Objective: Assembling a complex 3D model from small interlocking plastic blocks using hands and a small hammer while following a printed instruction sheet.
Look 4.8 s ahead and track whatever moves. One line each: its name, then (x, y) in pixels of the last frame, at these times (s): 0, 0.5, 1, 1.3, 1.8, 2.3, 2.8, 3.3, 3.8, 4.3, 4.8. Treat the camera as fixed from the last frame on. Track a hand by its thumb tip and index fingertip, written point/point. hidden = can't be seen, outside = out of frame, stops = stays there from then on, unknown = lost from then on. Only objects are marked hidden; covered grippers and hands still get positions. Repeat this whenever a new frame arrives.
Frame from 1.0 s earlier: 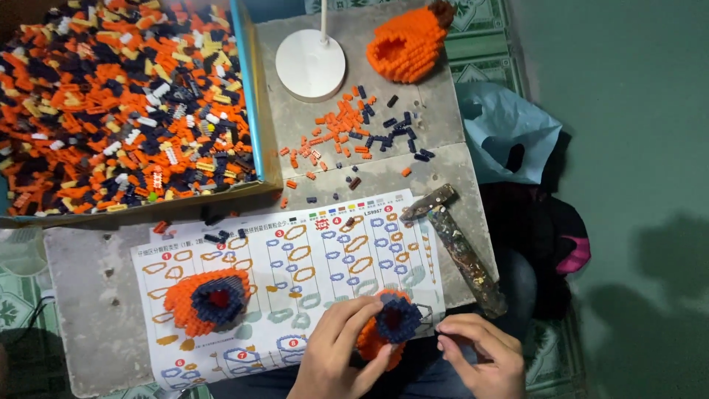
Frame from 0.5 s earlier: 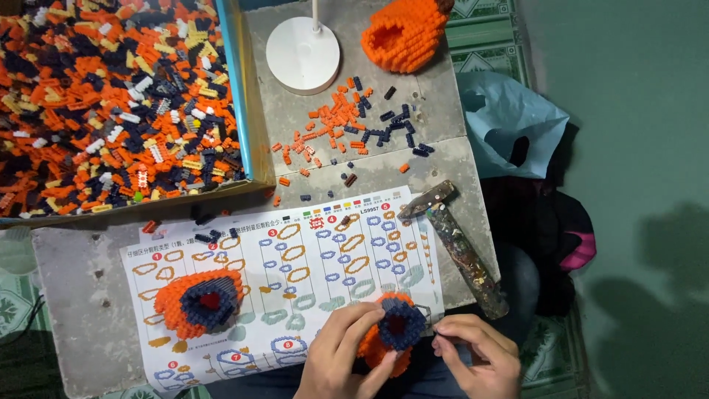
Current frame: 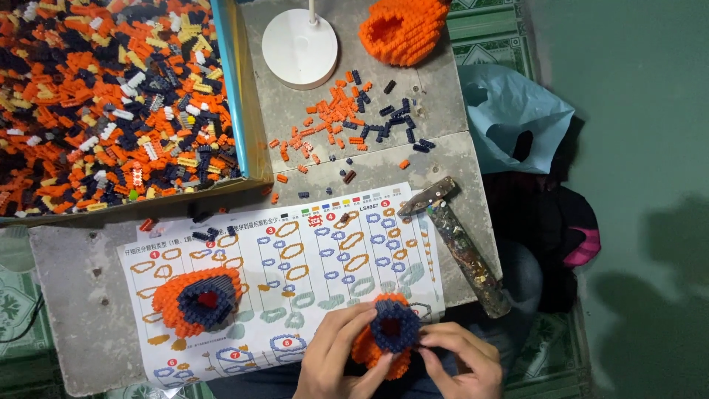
orange and navy block model piece: (387, 334) (320, 305) (311, 293) (313, 293) (313, 294) (331, 295) (344, 286) (309, 245) stops
orange and navy block model piece: (198, 300) (198, 300) (198, 300) (198, 300) (198, 300) (198, 300) (198, 300) (198, 300) (229, 309) (302, 334) (317, 336)
left hand: (388, 357)/(374, 314) (325, 322)/(295, 285) (314, 311)/(287, 269) (316, 310)/(291, 267) (317, 311)/(292, 267) (335, 311)/(311, 268) (344, 303)/(320, 259) (309, 311)/(275, 270) (251, 324)/(206, 293) (329, 346)/(289, 318) (339, 352)/(303, 318)
right hand: (420, 356)/(422, 343) (412, 357)/(414, 345) (417, 335)/(415, 320) (417, 333)/(415, 319) (418, 332)/(416, 320) (418, 336)/(422, 321) (421, 340)/(429, 329) (425, 346)/(428, 331) (404, 355)/(407, 343) (383, 359)/(386, 344) (349, 355)/(351, 342)

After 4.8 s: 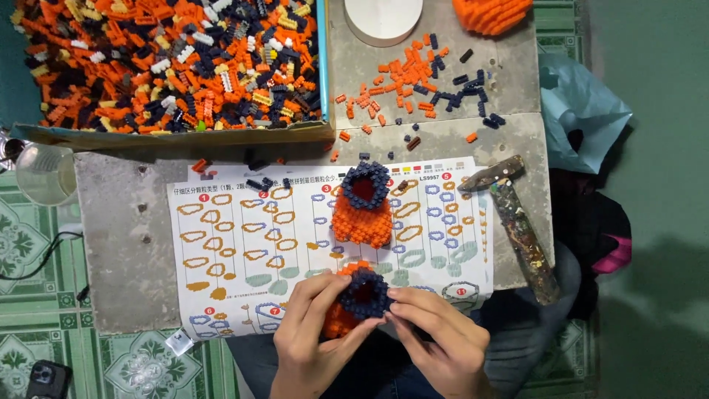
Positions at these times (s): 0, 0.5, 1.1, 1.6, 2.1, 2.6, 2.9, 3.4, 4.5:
right hand: (388, 321)/(395, 308) (392, 317)/(396, 303) (388, 318)/(392, 301) (390, 319)/(391, 304) (392, 327)/(387, 308) (407, 323)/(398, 299) (393, 312)/(391, 299) (392, 310)/(394, 292) (398, 309)/(395, 299)

